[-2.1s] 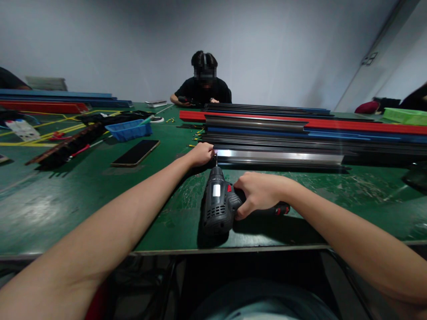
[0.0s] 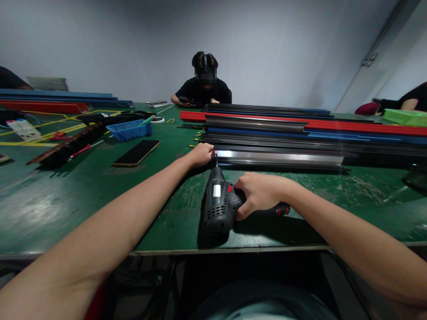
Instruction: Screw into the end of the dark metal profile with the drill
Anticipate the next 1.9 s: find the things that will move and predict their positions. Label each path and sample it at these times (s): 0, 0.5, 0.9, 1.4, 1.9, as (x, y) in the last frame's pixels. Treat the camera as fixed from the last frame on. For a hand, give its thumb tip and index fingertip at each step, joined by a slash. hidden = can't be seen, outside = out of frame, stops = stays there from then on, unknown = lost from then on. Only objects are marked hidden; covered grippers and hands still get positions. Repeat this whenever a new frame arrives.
dark metal profile: (278, 159) (278, 160) (278, 161) (262, 156) (268, 145)
left hand: (215, 153)/(212, 160) (218, 154)/(212, 160) (217, 155)/(212, 160) (217, 152)/(216, 156) (212, 142)/(211, 147)
right hand: (235, 222)/(245, 206) (234, 222)/(244, 206) (233, 227)/(228, 188) (293, 161)/(292, 148) (320, 152)/(317, 144)

